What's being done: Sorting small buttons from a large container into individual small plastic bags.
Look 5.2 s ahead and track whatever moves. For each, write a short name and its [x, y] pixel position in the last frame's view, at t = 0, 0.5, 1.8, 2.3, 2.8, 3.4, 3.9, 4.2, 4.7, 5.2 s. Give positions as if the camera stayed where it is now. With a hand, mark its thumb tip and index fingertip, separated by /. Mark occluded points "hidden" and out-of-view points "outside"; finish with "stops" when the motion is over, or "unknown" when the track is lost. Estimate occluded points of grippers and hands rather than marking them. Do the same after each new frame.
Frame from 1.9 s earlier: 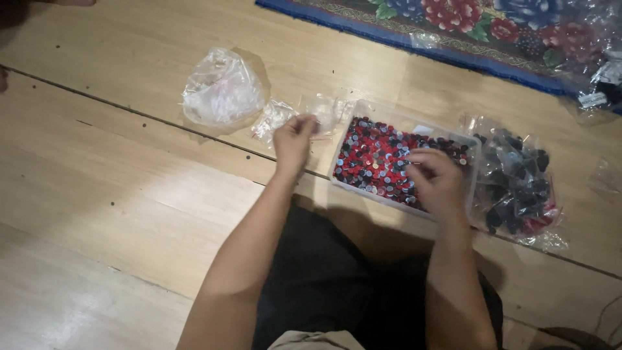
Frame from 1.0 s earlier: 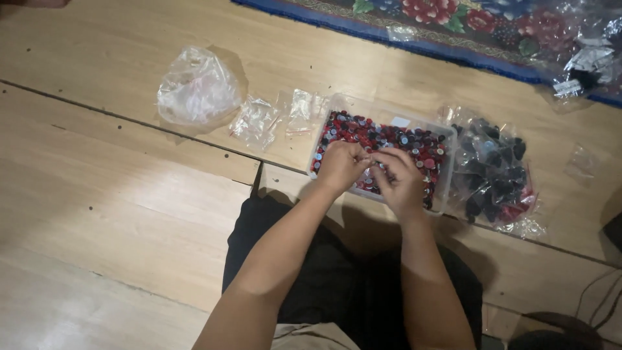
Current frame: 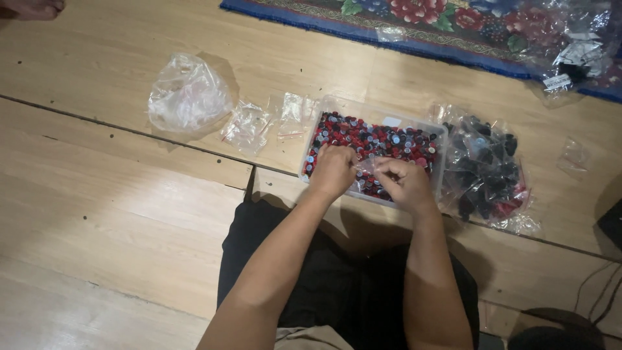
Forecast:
small clear zip bag: [366, 168] [368, 162] [334, 130] [346, 144] [350, 145] [345, 139] [340, 135] [342, 137] stops
left hand: [354, 169]/[355, 166] [364, 172]/[368, 155] [342, 139]/[339, 124] [347, 152]/[350, 134] [351, 156]/[354, 141] [348, 149]/[350, 131] [343, 139]/[342, 128] [344, 148]/[346, 132] stops
right hand: [377, 176]/[374, 172] [387, 170]/[379, 168] [392, 158]/[398, 139] [371, 157]/[369, 153] [362, 146]/[356, 138] [361, 138]/[358, 133] [364, 157]/[361, 152] [363, 135]/[360, 133] [366, 156]/[359, 149] [339, 141]/[338, 136]

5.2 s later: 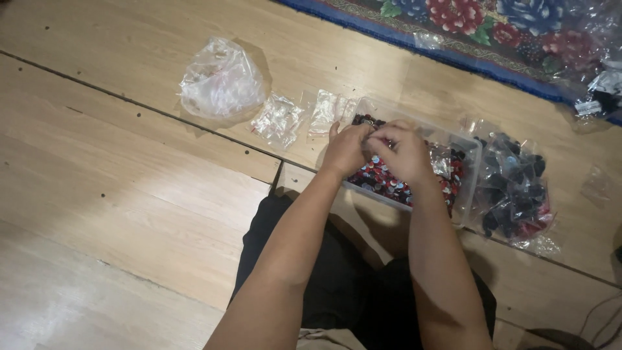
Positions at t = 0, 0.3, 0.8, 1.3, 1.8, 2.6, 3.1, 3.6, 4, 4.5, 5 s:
left hand: [371, 154]/[373, 138] [375, 155]/[380, 127] [378, 151]/[379, 130] [376, 152]/[378, 130] [375, 150]/[378, 129] [374, 146]/[374, 124] [374, 148]/[375, 125] [373, 148]/[373, 126] [371, 142]/[370, 123] stops
right hand: [371, 143]/[371, 138] [384, 142]/[383, 146] [387, 137]/[381, 139] [394, 156]/[390, 148] [401, 138]/[399, 136] [390, 151]/[386, 147] [395, 133]/[388, 126] [391, 145]/[393, 145] [384, 141]/[385, 138] [397, 148]/[396, 148] [383, 153]/[379, 149]

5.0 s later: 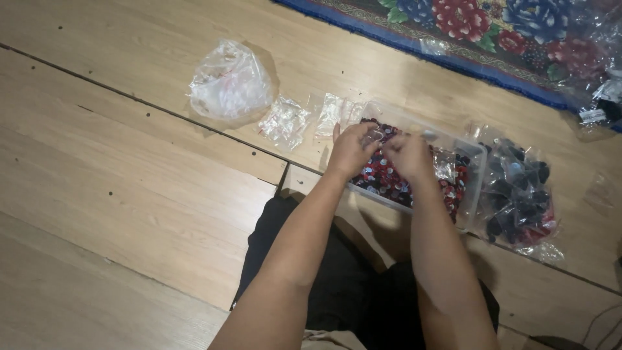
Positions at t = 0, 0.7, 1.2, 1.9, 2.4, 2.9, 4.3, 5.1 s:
right hand: [388, 155]/[383, 151] [390, 149]/[388, 145] [401, 165]/[402, 163] [398, 140]/[394, 135] [410, 170]/[408, 166] [389, 172]/[386, 165] [392, 168]/[392, 162] [400, 168]/[397, 165]

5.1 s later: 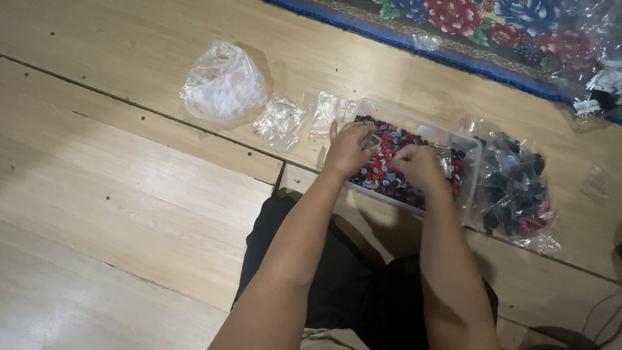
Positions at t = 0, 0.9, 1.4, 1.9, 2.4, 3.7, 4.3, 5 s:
right hand: [397, 165]/[394, 162] [404, 156]/[401, 153] [378, 172]/[374, 165] [396, 166]/[393, 160] [386, 175]/[382, 171] [402, 170]/[399, 169] [400, 174]/[397, 172] [399, 175]/[400, 172]

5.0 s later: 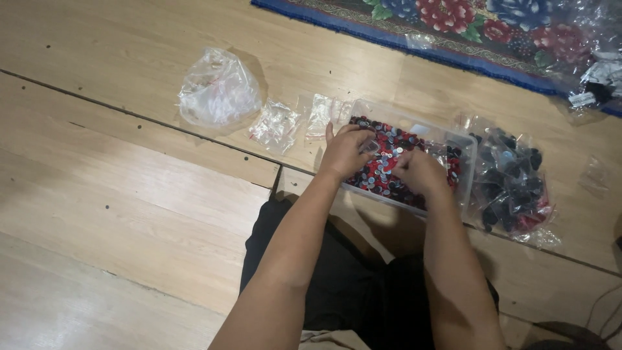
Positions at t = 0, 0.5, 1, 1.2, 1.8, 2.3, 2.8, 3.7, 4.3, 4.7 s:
small clear zip bag: [368, 147] [369, 147] [369, 147] [369, 146] [369, 147] [368, 148] [369, 146] [377, 159] [389, 159] [392, 172]
left hand: [373, 156]/[374, 138] [372, 156]/[375, 138] [370, 158]/[375, 139] [370, 157]/[375, 139] [373, 157]/[375, 138] [373, 156]/[374, 138] [372, 157]/[375, 139] [374, 161]/[375, 154] [384, 160]/[384, 157] [384, 172]/[383, 168]
right hand: [395, 173]/[396, 170] [398, 156]/[394, 151] [387, 149]/[378, 141] [394, 182]/[392, 177] [385, 153]/[381, 147] [395, 179]/[394, 170] [383, 148]/[381, 145] [392, 162]/[395, 156] [404, 162]/[405, 160] [393, 168]/[398, 169]

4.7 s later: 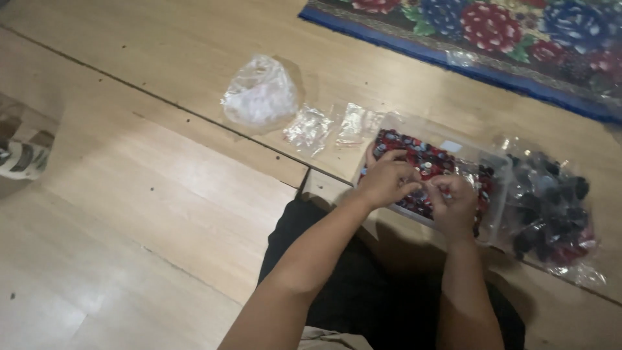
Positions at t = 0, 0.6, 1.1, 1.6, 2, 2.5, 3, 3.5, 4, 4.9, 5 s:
small clear zip bag: [424, 188] [477, 178] [559, 194] [571, 195] stops
small clear zip bag: hidden hidden [363, 128] [363, 128] [363, 122] [358, 118] [434, 188] [431, 182] [425, 185] [439, 183] [439, 185]
left hand: [416, 187]/[415, 183] [412, 183]/[415, 170] [415, 184]/[412, 176] [413, 183]/[409, 176] [357, 132]/[361, 121] [355, 131]/[352, 132] [422, 187]/[434, 177] [420, 183]/[417, 181] [416, 190]/[418, 181] [417, 190]/[414, 187] [417, 189]/[412, 187]
right hand: [426, 184]/[431, 186] [483, 189]/[483, 182] [526, 221]/[550, 199] [562, 201]/[557, 200] [577, 220]/[621, 216] [509, 187]/[517, 179] [436, 191]/[433, 179] [430, 186]/[430, 177] [427, 187]/[426, 186] [453, 189]/[458, 177] [453, 193]/[449, 179]

